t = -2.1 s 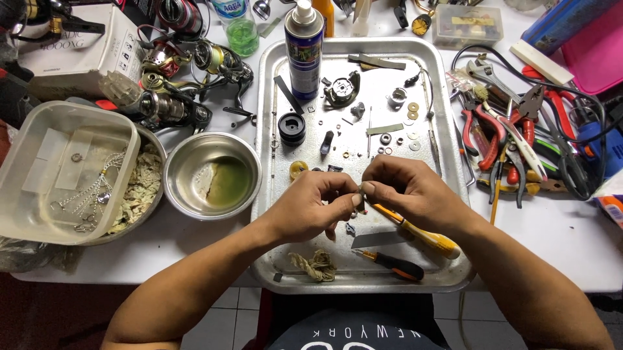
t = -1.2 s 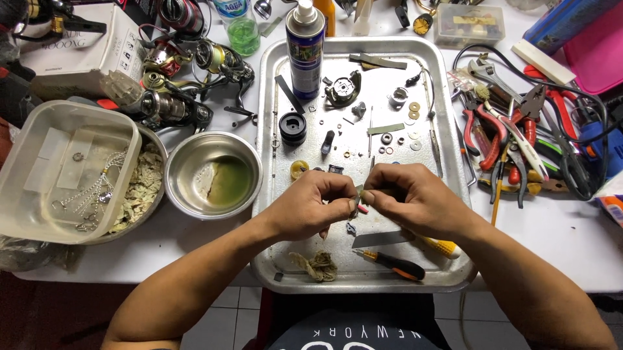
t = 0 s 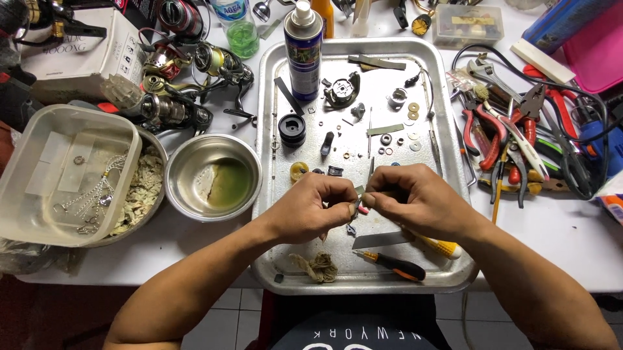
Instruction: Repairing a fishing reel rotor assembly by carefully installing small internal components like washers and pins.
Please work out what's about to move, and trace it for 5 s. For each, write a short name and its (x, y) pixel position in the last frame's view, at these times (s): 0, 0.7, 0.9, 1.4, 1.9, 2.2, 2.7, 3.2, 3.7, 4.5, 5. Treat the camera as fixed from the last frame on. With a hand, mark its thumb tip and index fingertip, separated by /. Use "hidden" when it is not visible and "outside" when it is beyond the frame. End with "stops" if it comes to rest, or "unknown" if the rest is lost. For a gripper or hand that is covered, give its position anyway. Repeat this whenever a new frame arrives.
yellow-backed sandpaper strip: (364, 199) (362, 203) (363, 202) (364, 204) (367, 200) (364, 205) (365, 204) (368, 200) (366, 204) (366, 198) (373, 189)
left hand: (356, 208)/(356, 215) (358, 207)/(355, 216) (358, 207)/(357, 217) (359, 209)/(358, 217) (358, 207)/(357, 217) (358, 207)/(358, 217) (360, 208)/(359, 218) (360, 208)/(357, 217) (358, 210)/(360, 219) (356, 205)/(352, 210) (353, 208)/(342, 215)
right hand: (365, 197)/(370, 205) (364, 201)/(370, 210) (365, 200)/(371, 209) (363, 202)/(370, 213) (366, 200)/(373, 211) (362, 203)/(370, 214) (364, 202)/(372, 213) (366, 200)/(373, 212) (366, 203)/(372, 212) (367, 199)/(373, 206) (376, 195)/(384, 203)

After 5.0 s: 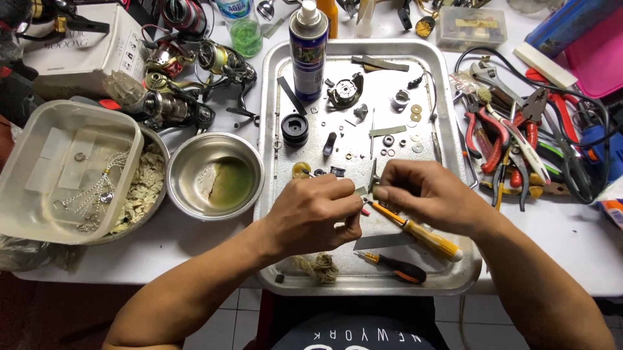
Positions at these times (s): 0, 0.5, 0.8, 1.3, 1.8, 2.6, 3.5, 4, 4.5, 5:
small metal pin: hidden hidden hidden hidden hidden hidden hidden (349, 179) (339, 162) (327, 160)
yellow-backed sandpaper strip: (376, 191) (367, 200) (367, 200) (374, 190) (372, 217) (378, 218) (377, 210) (380, 217) (384, 223) (384, 223)
left hand: (356, 209)/(345, 216) (359, 211)/(348, 215) (361, 210)/(349, 214) (356, 210)/(354, 217) (359, 219)/(357, 224) (361, 221)/(364, 224) (360, 222)/(355, 226) (345, 183)/(344, 189) (330, 166)/(333, 172) (324, 168)/(319, 179)
right hand: (379, 196)/(387, 205) (367, 200)/(379, 209) (368, 201)/(381, 211) (377, 188)/(386, 200) (370, 216)/(381, 224) (378, 216)/(392, 228) (382, 209)/(393, 221) (380, 223)/(390, 225) (396, 158)/(394, 150) (411, 135)/(407, 128)

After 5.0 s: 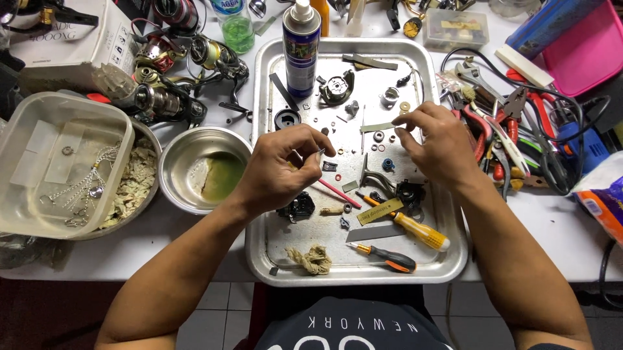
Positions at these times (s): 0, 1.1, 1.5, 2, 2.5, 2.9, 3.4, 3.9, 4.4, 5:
small metal pin: (322, 152) (332, 154) (345, 167) (347, 178) stops
green-gray sandpaper strip: (378, 127) (375, 141) (370, 171) (362, 188) (361, 186) (351, 180) stops
left hand: (319, 159)/(314, 171) (327, 160)/(324, 171) (338, 171)/(343, 178) (345, 180)/(349, 186) (341, 184)/(342, 190) (342, 182)/(345, 189) (343, 182)/(349, 187) stops
right hand: (401, 130)/(396, 123) (374, 124)/(373, 123) (366, 165)/(359, 156) (366, 173)/(347, 170) (365, 185)/(355, 175) (360, 190)/(348, 174) (358, 181)/(349, 180) (360, 176)/(355, 181) (362, 178)/(357, 183) (360, 176)/(352, 182)

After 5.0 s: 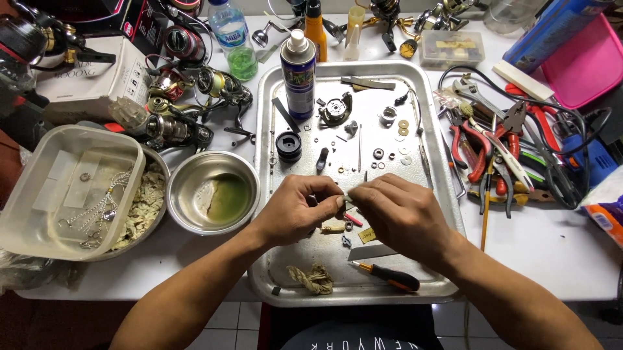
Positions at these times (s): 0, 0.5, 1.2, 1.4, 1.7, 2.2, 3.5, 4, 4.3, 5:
small metal pin: (347, 198) (348, 199) (346, 197) (345, 196) (345, 193) (346, 200) hidden (348, 203) (349, 206) (352, 212)
green-gray sandpaper strip: (349, 198) (351, 200) (348, 203) (351, 196) (371, 183) (365, 198) (354, 216) (361, 206) (356, 211) (360, 213)
left hand: (343, 197)/(346, 204) (346, 197)/(346, 206) (349, 200)/(347, 209) (343, 195)/(345, 203) (337, 194)/(341, 202) (341, 200)/(343, 208) (349, 215)/(350, 224) (344, 203)/(342, 213) (351, 211)/(350, 220) (349, 211)/(347, 223)
right hand: (355, 196)/(348, 201) (354, 198)/(352, 201) (352, 199)/(347, 204) (359, 195)/(352, 201) (368, 192)/(370, 199) (369, 200)/(360, 196) (353, 216)/(354, 226) (362, 204)/(354, 203) (355, 210)/(352, 220) (359, 213)/(356, 224)

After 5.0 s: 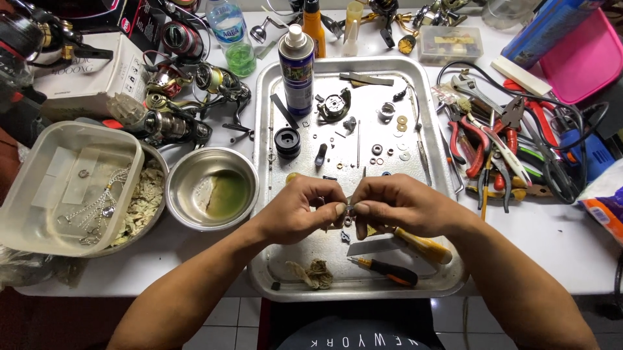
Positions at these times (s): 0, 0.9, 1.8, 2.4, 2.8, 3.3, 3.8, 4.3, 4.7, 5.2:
green-gray sandpaper strip: (357, 208) (352, 194) (349, 200) (351, 200) (347, 204) (349, 203) (363, 184) (352, 199) (352, 202) (353, 205)
left hand: (347, 206)/(344, 218) (355, 206)/(349, 205) (351, 208)/(346, 215) (347, 207)/(343, 218) (349, 212)/(342, 224) (349, 212)/(343, 223) (349, 210)/(346, 220) (349, 213)/(346, 222) (348, 215)/(339, 217) (346, 211)/(346, 211)
right hand: (357, 207)/(354, 219) (353, 197)/(349, 198) (351, 200)/(348, 190) (354, 201)/(358, 206) (347, 206)/(355, 212) (349, 206)/(357, 213) (365, 187)/(369, 200) (354, 200)/(358, 211) (355, 204)/(361, 217) (353, 202)/(353, 217)

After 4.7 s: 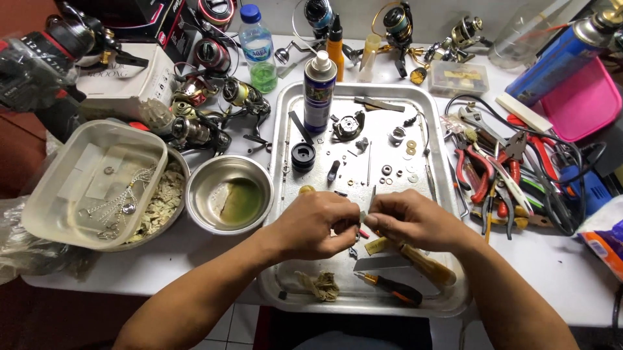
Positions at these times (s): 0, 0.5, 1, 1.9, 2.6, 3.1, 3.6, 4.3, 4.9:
left hand: (360, 228)/(351, 230) (359, 225)/(359, 225) (365, 222)/(366, 227) (364, 223)/(370, 230) (364, 222)/(371, 226) (364, 221)/(368, 224) (363, 221)/(369, 225) (367, 223)/(368, 227) (365, 217)/(372, 219)
right hand: (367, 218)/(371, 232) (366, 216)/(364, 231) (370, 216)/(368, 239) (370, 221)/(378, 241) (366, 225)/(379, 242) (367, 221)/(381, 242) (375, 219)/(389, 236) (371, 223)/(377, 236) (377, 219)/(377, 233)

